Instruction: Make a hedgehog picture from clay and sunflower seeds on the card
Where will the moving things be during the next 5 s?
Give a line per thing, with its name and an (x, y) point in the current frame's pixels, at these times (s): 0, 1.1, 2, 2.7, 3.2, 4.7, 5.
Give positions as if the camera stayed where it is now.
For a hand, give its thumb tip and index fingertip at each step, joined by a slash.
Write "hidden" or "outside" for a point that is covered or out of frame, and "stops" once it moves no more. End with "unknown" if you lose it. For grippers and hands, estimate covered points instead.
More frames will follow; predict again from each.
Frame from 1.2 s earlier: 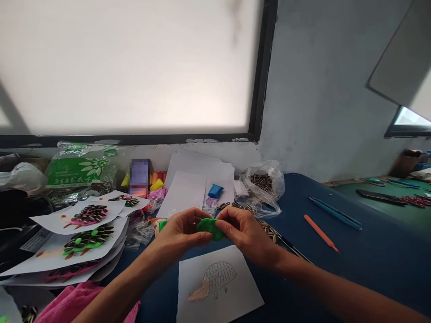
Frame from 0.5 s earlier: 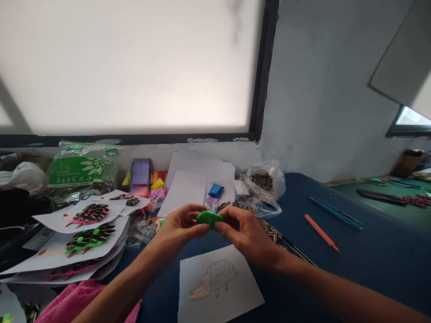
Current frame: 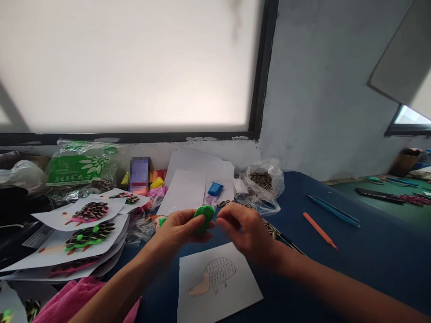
flattened green clay piece: (204, 217) (210, 231) (208, 228) (207, 226) (204, 223) (208, 234) (203, 228)
left hand: (211, 216)/(214, 218) (211, 227)/(210, 229) (210, 220)/(205, 226) (209, 221)/(205, 226) (209, 221)/(209, 226) (218, 234)/(214, 239) (213, 223)/(207, 232)
right hand: (216, 222)/(216, 226) (211, 222)/(212, 228) (210, 218)/(212, 228) (210, 223)/(209, 222) (206, 227)/(211, 230) (208, 221)/(207, 227) (206, 221)/(211, 230)

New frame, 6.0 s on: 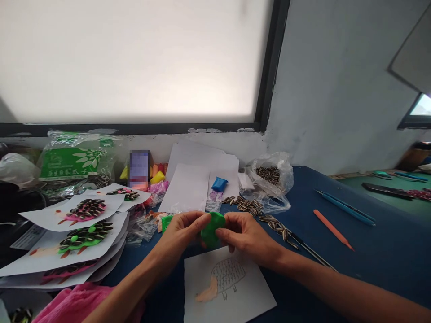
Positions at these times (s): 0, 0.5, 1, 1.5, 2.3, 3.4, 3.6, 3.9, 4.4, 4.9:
flattened green clay piece: (213, 230) (215, 218) (218, 220) (218, 225) (207, 244) (211, 239) (213, 233) (215, 226) (217, 229) (216, 232)
left hand: (215, 217)/(217, 228) (217, 223)/(214, 233) (217, 223)/(216, 228) (218, 223)/(214, 230) (219, 220)/(216, 230) (219, 224)/(214, 229) (218, 220)/(218, 223) (221, 225)/(216, 231) (224, 232)/(216, 232) (222, 233)/(213, 235)
right hand: (211, 235)/(218, 238) (212, 235)/(217, 238) (215, 235)/(215, 238) (215, 231)/(216, 232) (210, 239)/(213, 244) (213, 238)/(219, 243) (214, 234)/(220, 241) (214, 232)/(219, 239) (218, 225)/(220, 231) (218, 228)/(218, 230)

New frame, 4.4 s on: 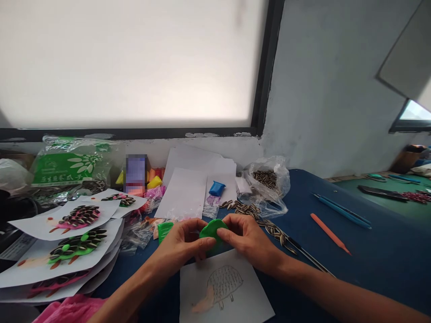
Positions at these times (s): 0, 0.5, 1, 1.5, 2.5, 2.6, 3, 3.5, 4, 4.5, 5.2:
flattened green clay piece: (213, 234) (213, 238) (216, 243) (219, 240) (225, 238) (224, 240) (225, 241) (216, 234) (216, 237) (214, 240) (214, 231)
left hand: (220, 238)/(213, 238) (219, 239)/(210, 241) (221, 244)/(215, 246) (220, 238)/(215, 244) (221, 233)/(220, 237) (219, 231)/(217, 240) (221, 238)/(220, 241) (216, 227)/(215, 233) (217, 225)/(213, 234) (213, 228)/(213, 234) (212, 236)/(213, 227)

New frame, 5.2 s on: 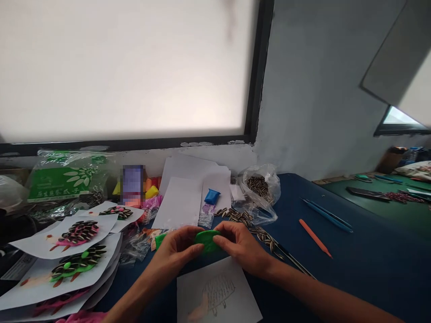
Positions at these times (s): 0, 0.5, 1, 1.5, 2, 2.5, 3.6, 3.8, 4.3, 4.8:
flattened green clay piece: (207, 242) (214, 259) (214, 269) (212, 263) (215, 271) (216, 276) (216, 280) (216, 280) (217, 281) (212, 281)
left hand: (205, 248)/(206, 237) (184, 273)/(188, 275) (184, 262)/(190, 262) (213, 266)/(215, 260) (208, 266)/(211, 263) (205, 268)/(212, 271) (201, 290)/(213, 264) (199, 290)/(213, 263) (206, 273)/(217, 267) (202, 263)/(212, 262)
right hand: (212, 238)/(212, 242) (217, 251)/(217, 254) (219, 262)/(218, 261) (213, 253)/(210, 260) (220, 257)/(219, 263) (224, 261)/(222, 268) (225, 269)/(222, 270) (231, 284)/(221, 271) (234, 283)/(224, 277) (225, 288)/(220, 294)

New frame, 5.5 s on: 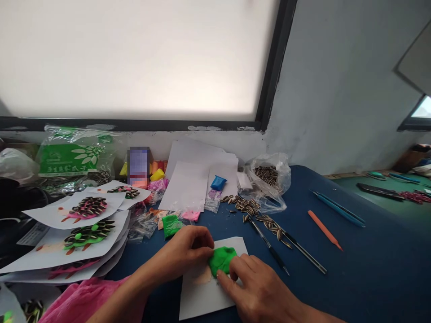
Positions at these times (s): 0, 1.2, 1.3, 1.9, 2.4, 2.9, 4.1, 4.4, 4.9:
left hand: (214, 253)/(214, 254) (213, 252)/(214, 254) (213, 253)/(212, 255) (207, 256)/(210, 257) (208, 255)/(212, 257) (205, 256)/(210, 259) (213, 259)/(214, 255) stops
right hand: (231, 280)/(220, 275) (222, 264)/(223, 270) (217, 262)/(221, 266) (214, 264)/(222, 264) (213, 262)/(219, 264) (214, 262)/(217, 263) (223, 284)/(217, 283) (220, 283)/(216, 286) (225, 278)/(216, 279)

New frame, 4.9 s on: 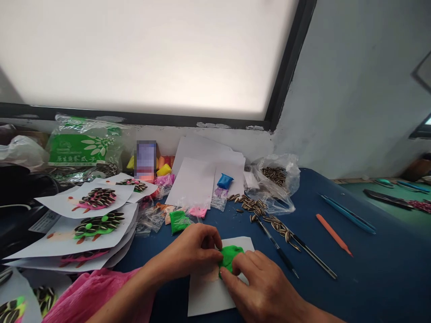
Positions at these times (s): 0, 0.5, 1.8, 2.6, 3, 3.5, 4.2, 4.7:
flattened green clay piece: (231, 257) (228, 261) (225, 266) (225, 266) (226, 263) stops
left hand: (221, 257)/(221, 255) (213, 251)/(220, 250) (210, 253)/(216, 254) (209, 256)/(218, 253) (206, 255)/(221, 252) stops
right hand: (236, 278)/(225, 278) (237, 269)/(223, 270) (218, 258)/(215, 264) (230, 260)/(215, 269) (233, 263)/(221, 271) (234, 260)/(221, 267) (240, 259)/(222, 265) (236, 265)/(221, 267)

